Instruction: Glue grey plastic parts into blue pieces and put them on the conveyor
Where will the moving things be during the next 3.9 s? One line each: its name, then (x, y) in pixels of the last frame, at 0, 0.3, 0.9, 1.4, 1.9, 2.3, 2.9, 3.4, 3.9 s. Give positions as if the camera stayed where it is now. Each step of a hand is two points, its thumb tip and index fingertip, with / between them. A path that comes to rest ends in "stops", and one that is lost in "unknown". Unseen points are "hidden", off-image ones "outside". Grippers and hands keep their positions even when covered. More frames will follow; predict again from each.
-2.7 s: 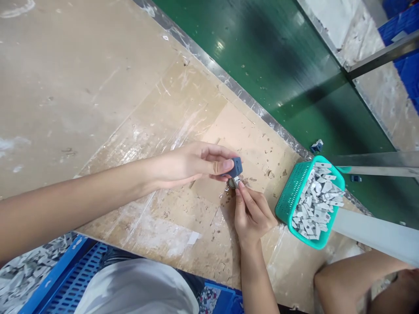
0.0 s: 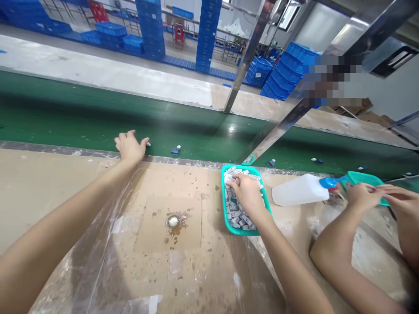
blue plastic piece: (132, 144) (108, 142) stops
grey plastic part: (138, 145) (116, 142) stops
blue plastic piece: (176, 151) (169, 148) (166, 183) (149, 212) (130, 208) (127, 219) (130, 218) (144, 234) (140, 239)
grey plastic part: hidden hidden (235, 195) (199, 217) (190, 215) (189, 217) (187, 218) (198, 221) (191, 231)
right hand: (230, 181)/(231, 177) (233, 184)/(230, 180) (238, 202)/(233, 196) (187, 225)/(181, 216) (179, 228)/(171, 221) (179, 229)/(167, 222) (177, 230)/(165, 222) (184, 228)/(173, 222) (177, 238)/(163, 232)

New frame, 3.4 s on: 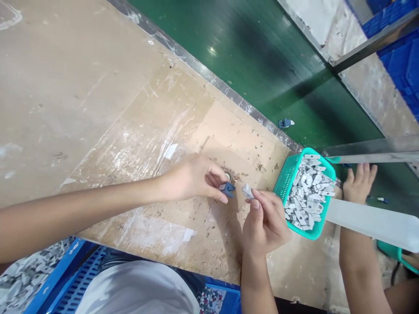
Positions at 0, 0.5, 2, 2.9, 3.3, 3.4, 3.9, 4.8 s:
blue plastic piece: (228, 188) (238, 199) outside stops
grey plastic part: (247, 190) (235, 195) (170, 2) stops
blue plastic piece: (285, 124) (285, 124) (246, 84) (242, 160) (231, 155) (228, 153) (225, 156) (232, 193)
grey plastic part: hidden hidden hidden (260, 208) (237, 178) (232, 177) (227, 177) (246, 196)
left hand: (233, 204)/(233, 192) (240, 213)/(241, 201) (252, 78)/(245, 67) (249, 175)/(240, 161) (236, 169)/(232, 160) (235, 167)/(231, 158) (234, 168)/(233, 159) (236, 209)/(239, 197)
right hand: (253, 199)/(255, 190) (244, 205)/(245, 196) (299, 176)/(295, 172) (268, 216)/(266, 205) (241, 192)/(244, 179) (237, 191)/(240, 180) (233, 189)/(233, 180) (254, 204)/(257, 198)

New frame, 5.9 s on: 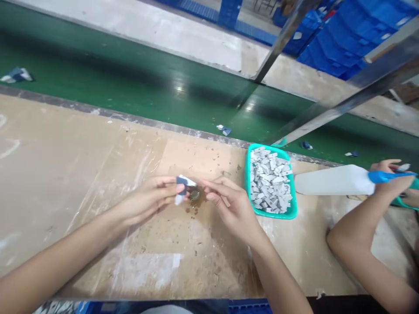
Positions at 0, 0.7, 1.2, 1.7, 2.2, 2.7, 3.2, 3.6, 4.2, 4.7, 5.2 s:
blue plastic piece: (182, 184) (148, 129) (130, 100) (130, 100) (130, 100) hidden hidden hidden hidden hidden hidden
grey plastic part: (190, 182) (156, 130) (137, 102) (137, 102) (137, 102) hidden hidden hidden hidden hidden hidden
blue plastic piece: (226, 132) (226, 132) (207, 126) (177, 178) (150, 185) (150, 188) (158, 188) (160, 190) (175, 204) (176, 211) (163, 204)
grey plastic part: hidden hidden (271, 180) (234, 208) (195, 191) (187, 194) (186, 194) (187, 195) (193, 199) (185, 208) (170, 201)
left hand: (186, 186)/(191, 186) (184, 106)/(179, 98) (210, 133)/(205, 125) (189, 175)/(192, 172) (172, 188)/(178, 175) (168, 176)/(176, 175) (173, 188)/(179, 177) (175, 191)/(180, 179) (184, 214)/(186, 200) (184, 220)/(187, 205) (174, 201)/(182, 201)
right hand: (210, 193)/(200, 183) (258, 176)/(255, 168) (273, 182)/(273, 179) (237, 206)/(231, 196) (203, 198)/(201, 189) (199, 202)/(192, 196) (198, 202)/(189, 196) (199, 202)/(191, 195) (202, 203)/(199, 199) (196, 212)/(189, 207) (183, 206)/(173, 197)

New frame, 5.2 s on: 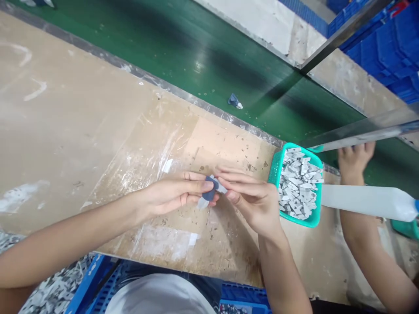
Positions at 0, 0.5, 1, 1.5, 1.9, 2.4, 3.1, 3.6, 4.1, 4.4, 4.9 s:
blue plastic piece: (210, 188) (220, 188) (242, 99) (223, 93) stops
grey plastic part: (221, 187) (236, 189) (248, 104) (227, 97) stops
blue plastic piece: (233, 99) (233, 99) (233, 99) (224, 83) (254, 107) (221, 163) (199, 158) (205, 158) (215, 178) (221, 195) (220, 195)
grey plastic part: hidden hidden hidden hidden (292, 172) (231, 184) (229, 179) (227, 180) (243, 183) (238, 197) (223, 192)
left hand: (216, 187)/(222, 188) (225, 185)/(225, 183) (245, 105)/(238, 101) (210, 93)/(207, 85) (228, 117)/(224, 94) (217, 157)/(226, 151) (211, 161)/(209, 153) (213, 161)/(213, 161) (219, 189)/(220, 180) (225, 207)/(228, 196) (224, 206)/(227, 196)
right hand: (225, 193)/(223, 183) (235, 199)/(231, 182) (293, 183)/(294, 173) (294, 180)/(296, 171) (311, 177)/(303, 170) (242, 195)/(240, 186) (227, 189)/(226, 181) (224, 190)/(221, 182) (238, 190)/(239, 183) (241, 199)/(239, 192) (231, 204)/(228, 192)

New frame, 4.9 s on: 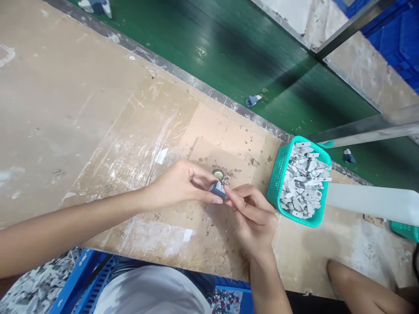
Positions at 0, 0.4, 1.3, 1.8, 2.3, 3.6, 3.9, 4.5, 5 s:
blue plastic piece: (218, 190) (205, 175) (234, 94) (217, 83) stops
grey plastic part: (221, 187) (214, 172) (238, 98) (222, 88) stops
blue plastic piece: (252, 101) (252, 101) (252, 101) (225, 60) (207, 156) (191, 168) (208, 188) (210, 190) (205, 175)
grey plastic part: hidden hidden hidden (299, 200) (239, 185) (218, 176) (223, 189) (213, 185) (217, 171)
left hand: (222, 203)/(226, 192) (219, 179)/(222, 182) (257, 94)/(251, 86) (218, 78)/(216, 60) (208, 162)/(204, 140) (210, 180)/(214, 166) (218, 203)/(219, 188) (217, 204)/(220, 188) (210, 174)/(213, 176)
right hand: (230, 201)/(227, 188) (236, 181)/(213, 173) (297, 170)/(293, 167) (278, 201)/(279, 188) (240, 188)/(237, 176) (232, 185)/(232, 177) (239, 196)/(239, 189) (227, 201)/(223, 188) (218, 178)/(203, 161)

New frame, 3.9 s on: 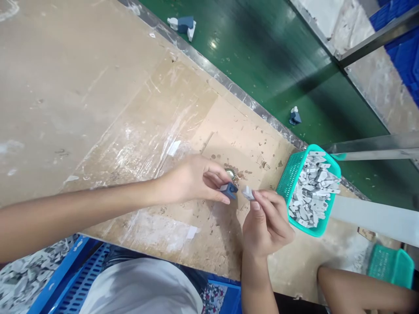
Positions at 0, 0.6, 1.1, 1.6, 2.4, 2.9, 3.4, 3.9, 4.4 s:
blue plastic piece: (230, 189) (233, 192) (234, 177) (250, 43) outside stops
grey plastic part: (248, 193) (237, 188) (248, 174) (245, 56) (207, 5) stops
blue plastic piece: (295, 117) (295, 117) (295, 117) (295, 117) (268, 66) (229, 171) (220, 154) (220, 155) (232, 191)
grey plastic part: hidden hidden hidden hidden (320, 205) (244, 182) (233, 174) (231, 174) (245, 194)
left hand: (234, 205)/(234, 190) (234, 207)/(236, 189) (232, 175)/(233, 177) (242, 73)/(238, 47) (255, 82)/(257, 73) (226, 159)/(236, 152) (219, 153)/(216, 145) (225, 162)/(228, 155) (234, 209)/(233, 190)
right hand: (254, 200)/(260, 194) (242, 204)/(244, 192) (242, 181)/(231, 160) (318, 188)/(316, 177) (340, 221)/(333, 198) (256, 192)/(256, 175) (236, 188)/(238, 178) (236, 188)/(235, 178) (252, 202)/(257, 195)

